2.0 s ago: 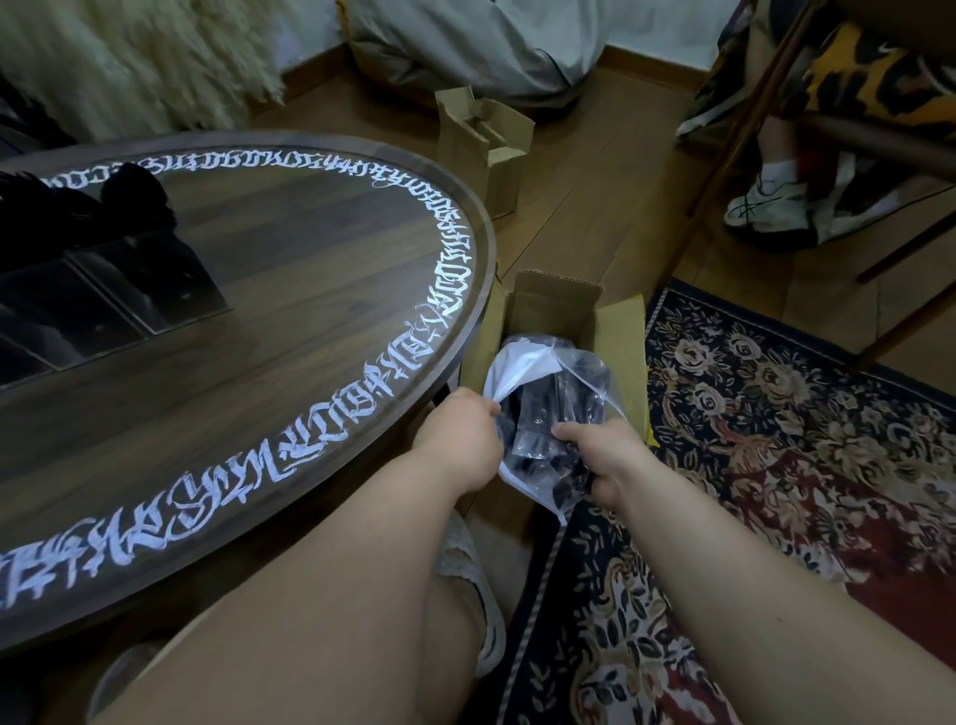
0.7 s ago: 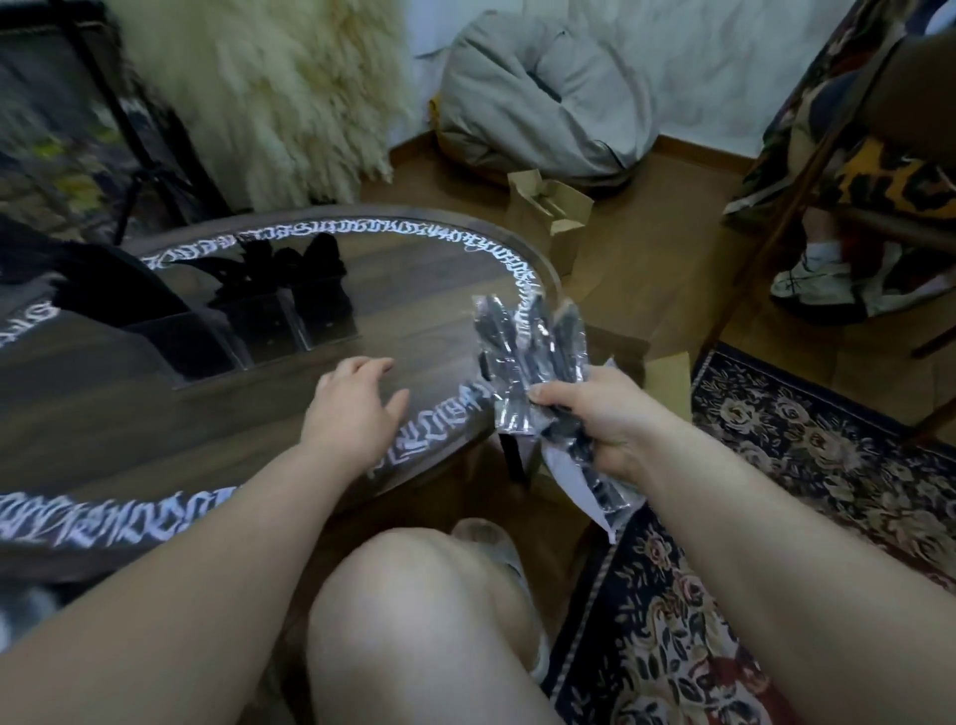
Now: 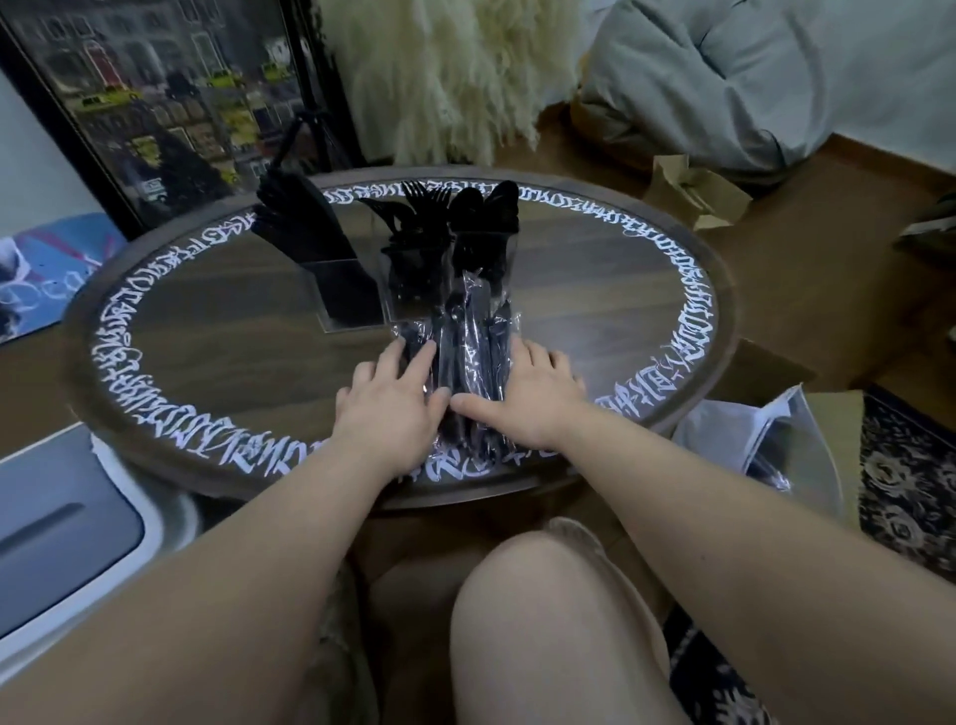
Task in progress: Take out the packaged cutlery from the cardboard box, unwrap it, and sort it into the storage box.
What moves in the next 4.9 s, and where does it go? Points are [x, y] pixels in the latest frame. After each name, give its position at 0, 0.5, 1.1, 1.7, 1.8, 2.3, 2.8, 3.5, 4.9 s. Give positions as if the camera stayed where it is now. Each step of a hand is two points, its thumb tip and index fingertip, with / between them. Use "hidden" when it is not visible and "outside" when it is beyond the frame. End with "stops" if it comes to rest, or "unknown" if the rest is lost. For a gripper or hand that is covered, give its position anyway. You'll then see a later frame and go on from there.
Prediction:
white plastic bag: [765, 448] [765, 448] [779, 480] [770, 479] [772, 479] [778, 480] [794, 478] [768, 444] [768, 444]
bunch of wrapped black cutlery: [460, 381] [512, 386] stops
bunch of wrapped black cutlery: hidden hidden [783, 473] [748, 468] [748, 470] [791, 491] [843, 496] [681, 347] [554, 353]
left hand: [444, 381]/[427, 330] [706, 402]/[682, 309] [717, 455]/[714, 439] [693, 461]/[698, 453] [696, 461]/[700, 453] [702, 458]/[707, 429] [751, 456]/[748, 411] [636, 329]/[603, 262] [517, 390]/[478, 305]
right hand: [450, 394]/[512, 326] [725, 404]/[745, 366] [834, 522]/[826, 480] [684, 490]/[710, 494] [714, 515]/[724, 512] [763, 492]/[766, 484] [804, 510]/[789, 493] [643, 386]/[647, 334] [602, 297]/[610, 230]

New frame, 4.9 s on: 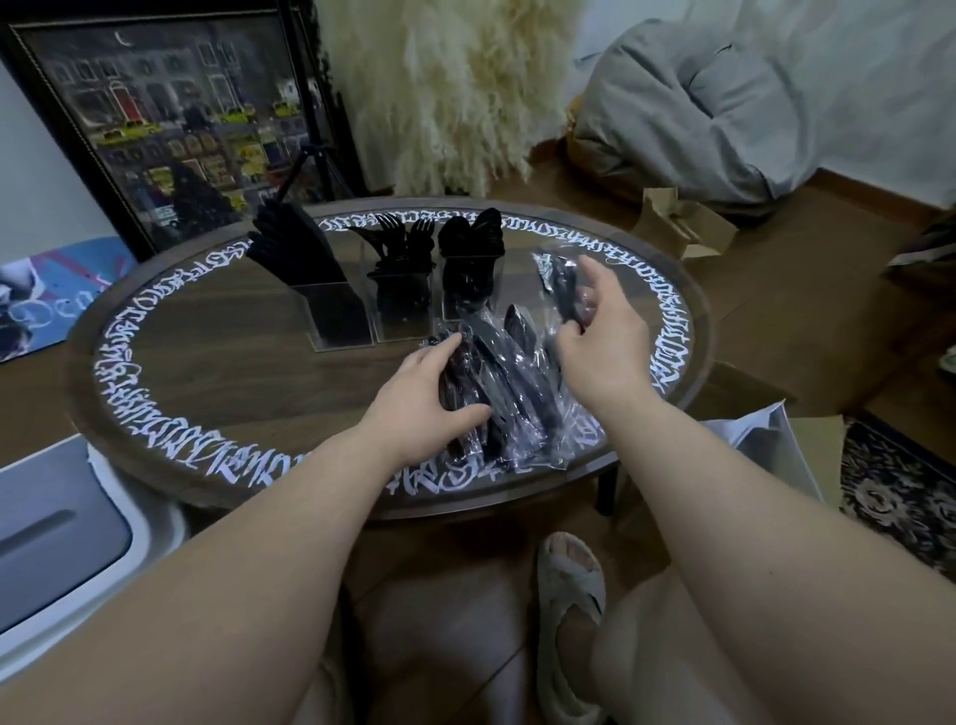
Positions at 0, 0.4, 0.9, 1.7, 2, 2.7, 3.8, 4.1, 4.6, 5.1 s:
clear plastic cutlery wrapper: [565, 296] [370, 387] [248, 420] [302, 409] [312, 393] [302, 391] [317, 384] [313, 392] [313, 380] [307, 373]
left hand: [492, 407]/[458, 326] [394, 385]/[395, 353] [306, 411]/[316, 390] [332, 398]/[349, 390] [328, 389]/[348, 380] [323, 384]/[347, 374] [324, 379]/[345, 365] [327, 381]/[350, 369] [334, 373]/[346, 354] [277, 370]/[289, 354]
right hand: [571, 320]/[578, 258] [433, 385]/[401, 363] [346, 406]/[343, 401] [410, 384]/[393, 337] [390, 385]/[398, 333] [397, 382]/[386, 385] [419, 352]/[414, 371] [414, 360]/[399, 379] [409, 363]/[399, 364] [432, 357]/[422, 351]

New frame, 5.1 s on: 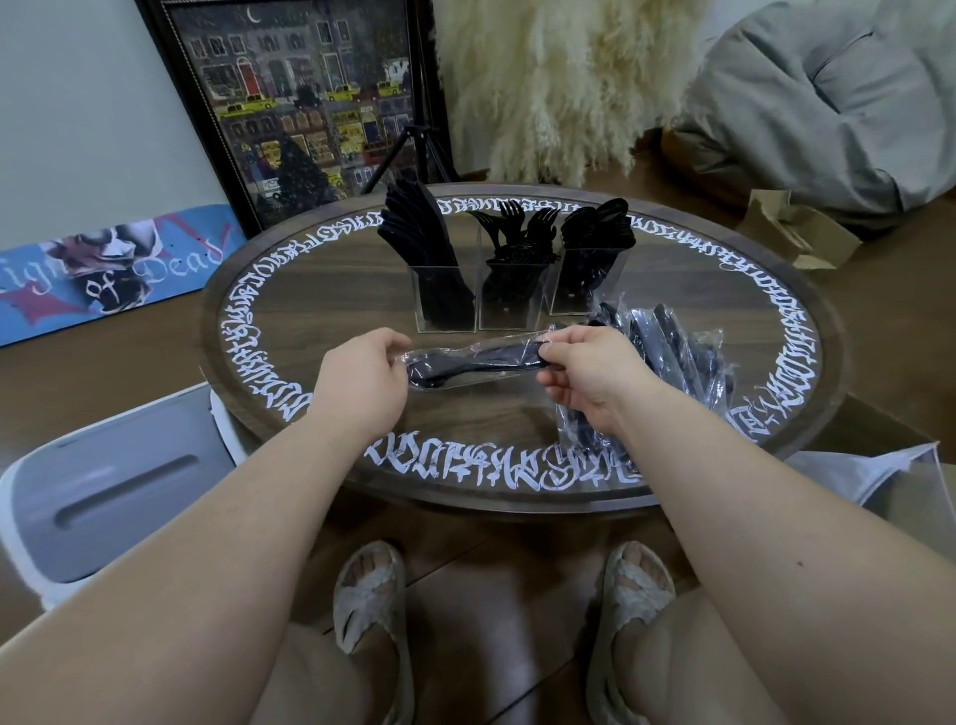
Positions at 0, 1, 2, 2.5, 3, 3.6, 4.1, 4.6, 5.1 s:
clear plastic cutlery wrapper: [471, 360] [433, 378] [436, 358] stops
black plastic knife: hidden [507, 372] [549, 347] [470, 348] [499, 372] [425, 227] [444, 236] hidden hidden
black plastic fork: hidden hidden hidden hidden [513, 383] [539, 335] [540, 331] [532, 333] [512, 317]
black plastic spoon: hidden hidden hidden hidden [519, 387] [553, 338] [548, 333] [538, 334] [535, 333]
left hand: [395, 349]/[403, 333] [452, 400]/[464, 366] [448, 419]/[432, 368] [473, 321]/[464, 335] [510, 353]/[525, 332] [422, 201]/[430, 209] [459, 240]/[445, 224] [463, 256]/[467, 233] [514, 290]/[535, 273]
right hand: [544, 351]/[537, 345] [564, 360]/[556, 363] [593, 356]/[577, 339] [504, 388]/[490, 357] [509, 340]/[500, 330] [577, 294]/[566, 285] [573, 292]/[569, 276] [558, 297]/[546, 285] [558, 297]/[541, 278]

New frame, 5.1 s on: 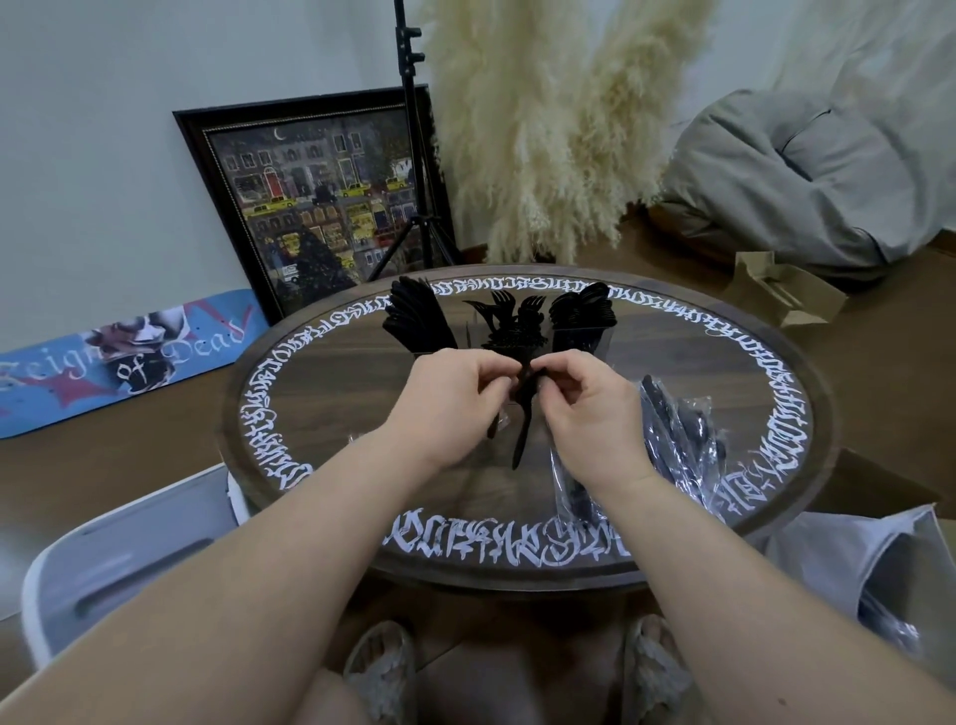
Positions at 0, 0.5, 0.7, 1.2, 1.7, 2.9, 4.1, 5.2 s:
black plastic fork: [503, 401] [488, 274] [493, 297] [507, 317] hidden hidden hidden hidden
black plastic spoon: [526, 414] [578, 355] [593, 346] [597, 233] [580, 309] hidden hidden hidden
clear plastic cutlery wrapper: hidden hidden hidden hidden hidden [659, 408] [494, 439] [448, 468]
left hand: [504, 377]/[522, 360] [468, 228]/[487, 213] [476, 248]/[491, 238] [527, 351]/[506, 296] [508, 346]/[506, 299] [586, 425]/[572, 368] [493, 432]/[484, 407] [426, 457]/[437, 451]
right hand: [544, 380]/[527, 365] [616, 315]/[605, 306] [627, 316]/[614, 306] [641, 193]/[631, 183] [571, 316]/[559, 275] [648, 416]/[657, 398] [516, 463]/[523, 441] [470, 450]/[459, 442]

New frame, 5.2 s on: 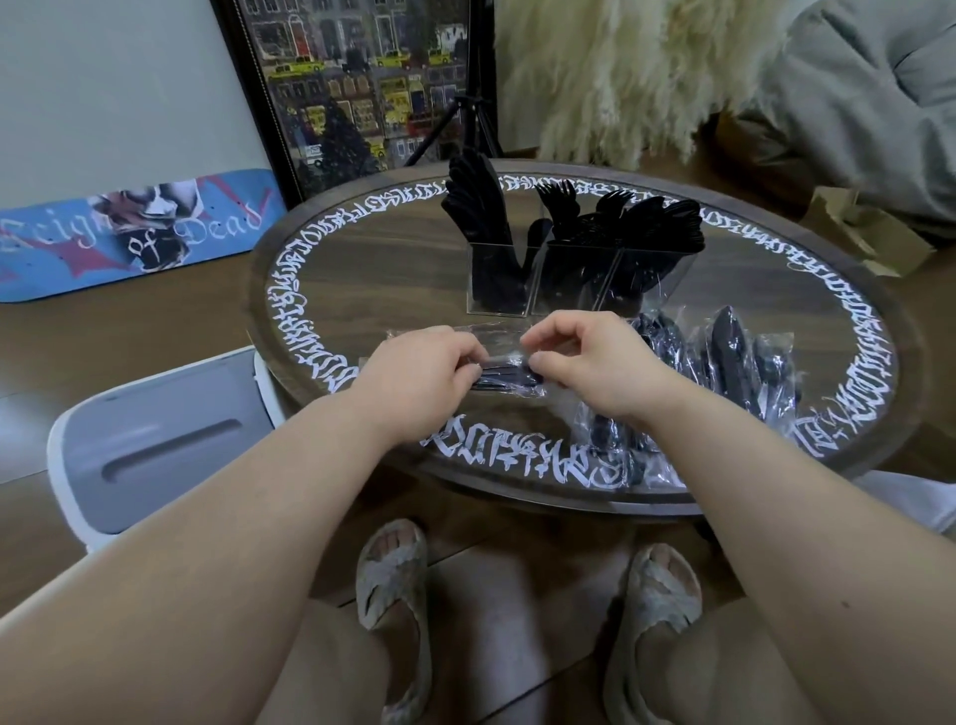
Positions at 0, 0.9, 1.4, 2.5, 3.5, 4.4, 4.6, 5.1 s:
clear plastic cutlery wrapper: [502, 375] [502, 358] [503, 350] [515, 341] [519, 352] [498, 334] [501, 335] [489, 331]
left hand: [480, 360]/[489, 356] [498, 360]/[490, 338] [503, 355]/[493, 336] [493, 344]/[483, 347] [504, 350]/[500, 330] [417, 324]/[419, 319] [424, 315]/[427, 322] [395, 313]/[392, 320]
right hand: [529, 358]/[519, 348] [521, 366]/[515, 370] [524, 357]/[524, 365] [574, 341]/[569, 335] [543, 336]/[533, 345] [576, 326]/[561, 324] [574, 339]/[555, 334] [584, 331]/[581, 330]

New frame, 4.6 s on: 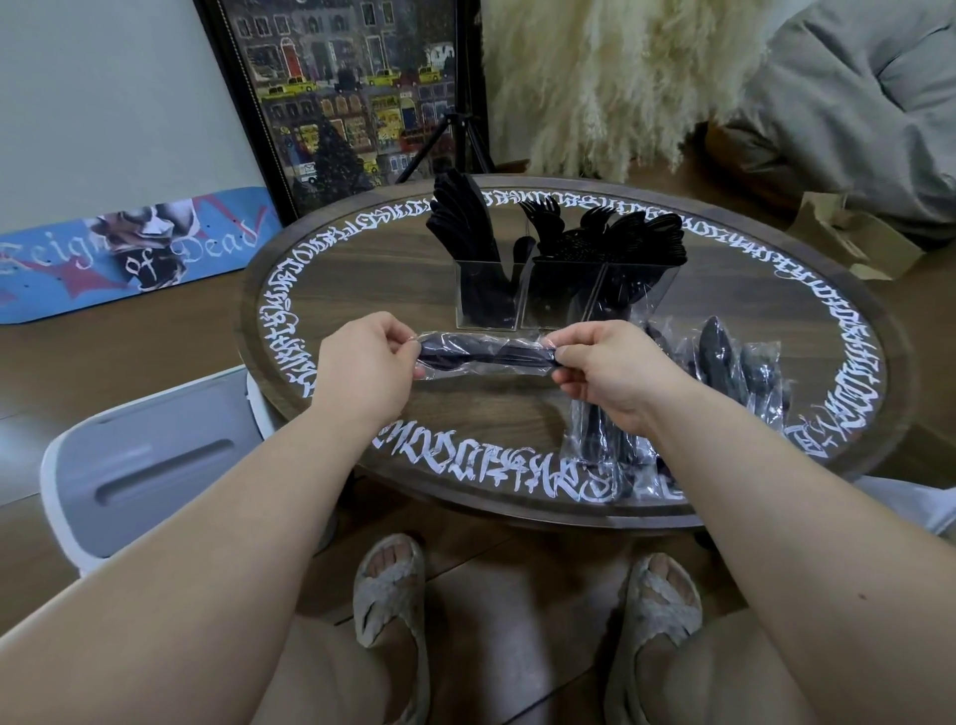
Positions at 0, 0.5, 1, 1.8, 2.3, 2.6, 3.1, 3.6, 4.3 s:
clear plastic cutlery wrapper: [484, 354] [472, 350] [456, 348] [510, 355] stops
black plastic knife: hidden [509, 348] [530, 358] [565, 345] [549, 374] [529, 386] [493, 277] [480, 161] hidden
black plastic fork: hidden hidden hidden hidden [569, 373] [553, 382] [564, 368] [574, 328] [578, 333]
black plastic spoon: hidden hidden hidden hidden [573, 382] [555, 388] [572, 367] [605, 333] [593, 325]
left hand: [411, 333]/[415, 340] [383, 332]/[381, 339] [467, 398]/[477, 359] [539, 301]/[534, 316] [561, 322]/[557, 304] [544, 338]/[562, 293] [495, 280]/[518, 248] [473, 95]/[497, 91] [565, 286]/[587, 258]
right hand: [560, 354]/[541, 349] [570, 345]/[566, 345] [594, 349]/[589, 351] [622, 387]/[622, 378] [580, 320]/[568, 312] [551, 326]/[545, 326] [602, 299]/[593, 296] [637, 281]/[625, 272] [607, 275]/[588, 259]

